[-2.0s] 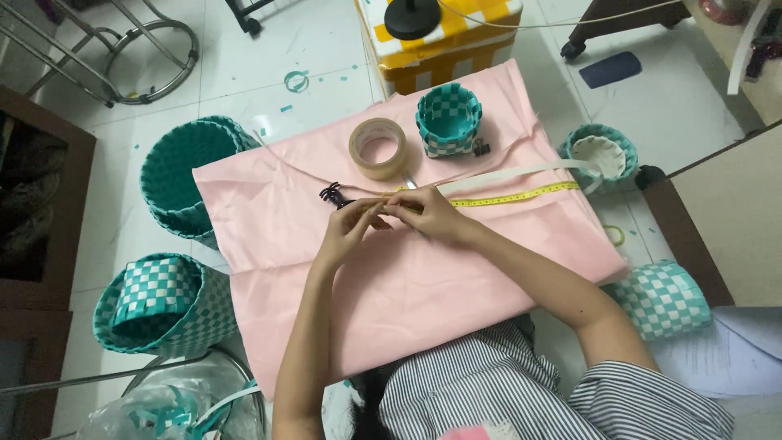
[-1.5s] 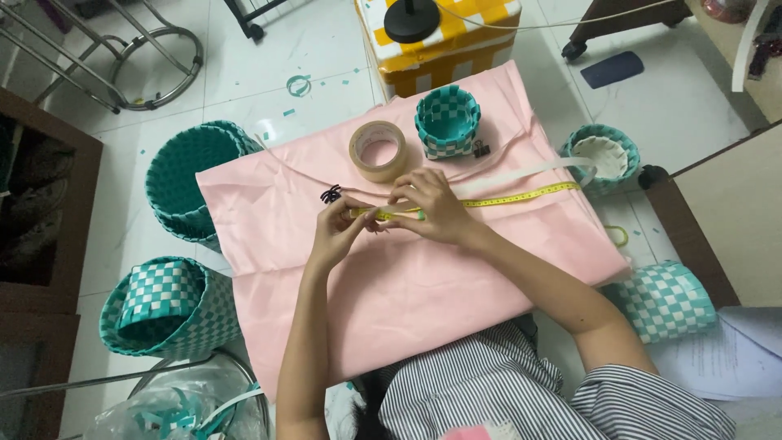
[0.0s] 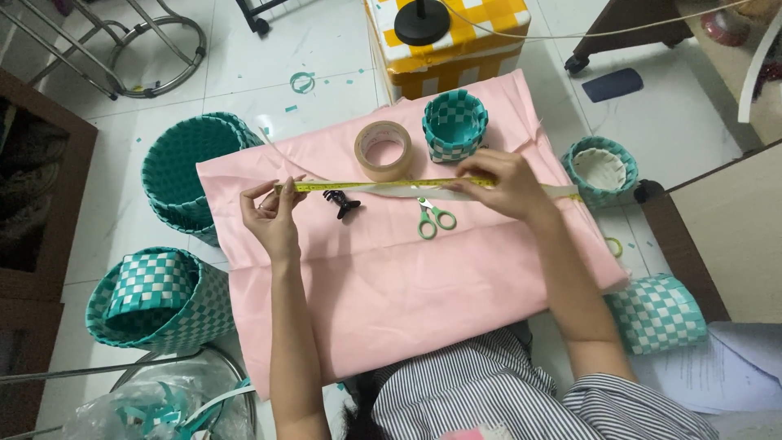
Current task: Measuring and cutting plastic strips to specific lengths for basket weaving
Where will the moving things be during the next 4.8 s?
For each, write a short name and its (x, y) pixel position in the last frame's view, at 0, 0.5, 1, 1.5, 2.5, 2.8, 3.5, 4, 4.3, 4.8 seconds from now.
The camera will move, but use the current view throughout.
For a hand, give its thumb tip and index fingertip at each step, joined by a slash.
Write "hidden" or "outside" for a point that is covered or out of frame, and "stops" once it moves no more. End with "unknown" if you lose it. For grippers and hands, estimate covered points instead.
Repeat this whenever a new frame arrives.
yellow measuring tape: (434, 183) (471, 226) (490, 227) (488, 220) (490, 196) (490, 196) (482, 196) stops
long white plastic strip: (428, 192) (490, 196) (490, 199) (487, 202) (498, 187) stops
left hand: (286, 182)/(269, 183) (330, 194)/(311, 193) (343, 193)/(322, 188) (341, 190)/(330, 189) (278, 185)/(269, 188) stops
right hand: (453, 183)/(458, 177) (583, 213)/(596, 178) (377, 210)/(375, 192) (380, 213)/(379, 197) (402, 187)/(395, 183) (402, 189)/(396, 188) (399, 187)/(393, 185) (396, 191)/(391, 189) stops

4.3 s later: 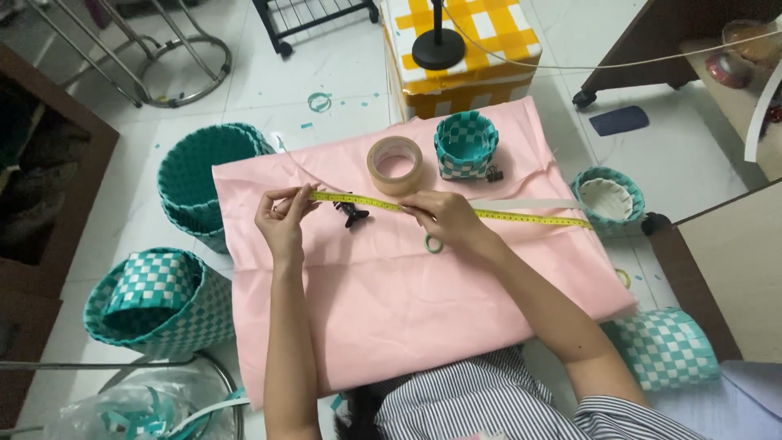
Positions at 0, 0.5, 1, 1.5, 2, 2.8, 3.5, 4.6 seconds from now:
yellow measuring tape: (491, 215) (492, 215) (493, 215) (411, 189) (412, 192) (396, 212) (398, 208) (390, 213)
long white plastic strip: (507, 204) (504, 204) (502, 206) (525, 188) (526, 189) (506, 206) (422, 204) (396, 211)
left hand: (304, 189)/(292, 190) (299, 187)/(287, 188) (292, 185)/(280, 186) (246, 185)/(236, 191) (251, 187)/(239, 192) (354, 208)/(349, 216) (300, 207)/(302, 225) (329, 208)/(324, 224)
right hand: (406, 208)/(402, 205) (409, 206)/(403, 202) (411, 202)/(405, 195) (437, 190)/(429, 184) (437, 189)/(431, 186) (419, 212)/(412, 207) (445, 198)/(440, 204) (434, 206)/(424, 205)

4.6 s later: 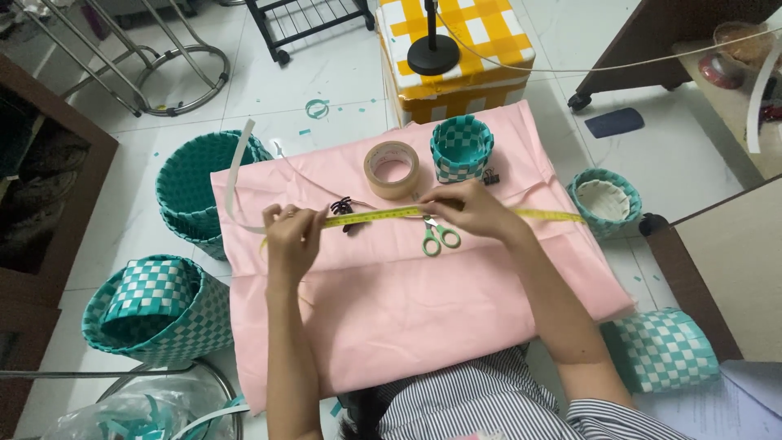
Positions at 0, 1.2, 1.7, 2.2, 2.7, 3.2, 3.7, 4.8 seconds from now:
yellow measuring tape: (385, 214) (385, 213) (392, 214) (407, 226) (412, 228) (414, 228) (431, 248) (452, 269)
long white plastic strip: (391, 211) (387, 211) (380, 211) (333, 235) (333, 235) (334, 235) (349, 239) (366, 246)
white plastic strip: (367, 205) (367, 205) (367, 205) (367, 205) (367, 205) (367, 205) (367, 205) (403, 216)
green-handled scissors: (435, 232) (435, 232) (435, 232) (435, 232) (435, 232) (437, 250) stops
left hand: (324, 210)/(320, 226) (319, 207)/(319, 227) (366, 216)/(359, 204) (402, 221)/(399, 234) (400, 224)/(398, 236) (397, 224)/(397, 238) (420, 243)/(421, 245) (443, 262)/(438, 268)
right hand: (428, 205)/(419, 204) (430, 202)/(424, 205) (424, 203)/(421, 205) (411, 223)/(408, 226) (418, 219)/(415, 207) (439, 272)/(444, 270) outside (512, 194)/(511, 191)

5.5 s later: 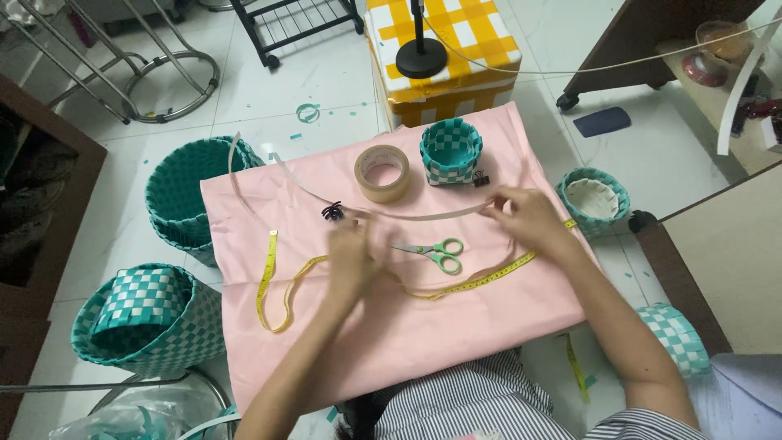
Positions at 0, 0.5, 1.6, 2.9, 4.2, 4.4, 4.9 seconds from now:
white plastic strip: (409, 218) (519, 206) (401, 166) (410, 162) (417, 194) (416, 177) (475, 238)
left hand: (387, 245)/(371, 225) (401, 216)/(375, 232) (369, 162)/(373, 160) (386, 134)/(392, 136) (332, 148)/(335, 154) (308, 174)/(308, 170) (295, 201)/(304, 189)
right hand: (484, 216)/(485, 205) (598, 146)/(601, 139) (404, 179)/(407, 151) (428, 181)/(414, 169) (445, 89)/(455, 101) (493, 90)/(491, 94) (560, 125)/(554, 152)

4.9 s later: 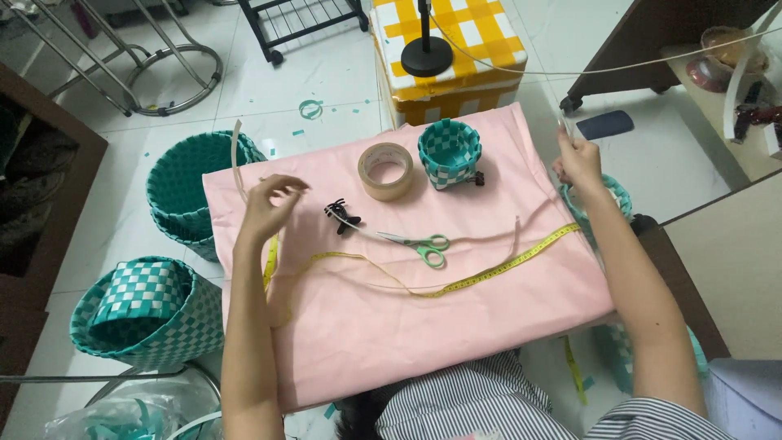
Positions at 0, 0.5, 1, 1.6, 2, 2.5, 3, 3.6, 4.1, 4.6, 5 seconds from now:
long white plastic strip: (367, 259) (367, 259) (367, 259) (367, 259) (367, 259) (352, 263) (371, 278) (398, 235) (396, 229) (423, 184) (407, 204)
white plastic strip: (477, 238) (474, 241) (495, 219) (450, 187) (435, 208) (398, 208) stops
left hand: (297, 198)/(306, 186) (324, 220)/(332, 216) (381, 244)/(389, 218) (324, 193)/(319, 187) (288, 184)/(283, 170) (250, 215)/(255, 212) (280, 215)/(279, 214) (332, 229)/(335, 218) (297, 217)/(295, 215) (276, 193)/(271, 196) (269, 199)/(260, 206)
right hand: (563, 127)/(556, 154) (582, 121)/(567, 154) (610, 127)/(595, 136) (578, 158)/(611, 152) (560, 200)/(573, 201) (499, 192)/(521, 185) (372, 252)/(357, 243) (482, 270)/(448, 247) (486, 217)/(495, 190) (505, 181)/(521, 151) (485, 207)/(487, 196)

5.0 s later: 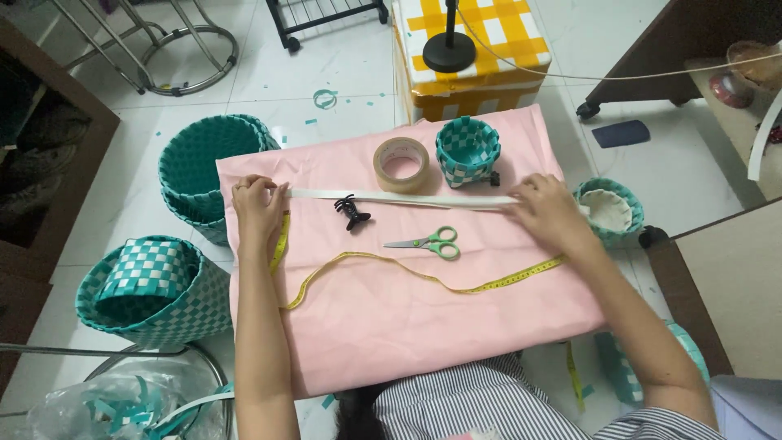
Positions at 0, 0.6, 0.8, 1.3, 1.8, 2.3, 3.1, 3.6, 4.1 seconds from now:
long white plastic strip: (428, 199) (408, 197) (411, 196) (419, 195) (426, 190) (420, 198) (416, 205) (417, 201) (419, 198)
white plastic strip: (422, 204) (404, 203) (406, 211) (422, 201) (428, 196) (420, 202) (415, 207) (417, 203) (416, 199)
left hand: (287, 184)/(278, 190) (296, 180)/(291, 185) (282, 173)/(276, 176) (284, 169)/(280, 164) (299, 170)/(288, 161) (292, 170)/(276, 165) (295, 168)/(284, 167) (288, 165)/(276, 159) (237, 162)/(231, 161)
right hand: (507, 208)/(510, 197) (418, 211)/(416, 188) (423, 208)/(423, 191) (425, 213)/(429, 194) (437, 202)/(441, 188) (431, 204)/(436, 199) (428, 209)/(432, 209) (430, 204)/(434, 208) (434, 202)/(437, 200)

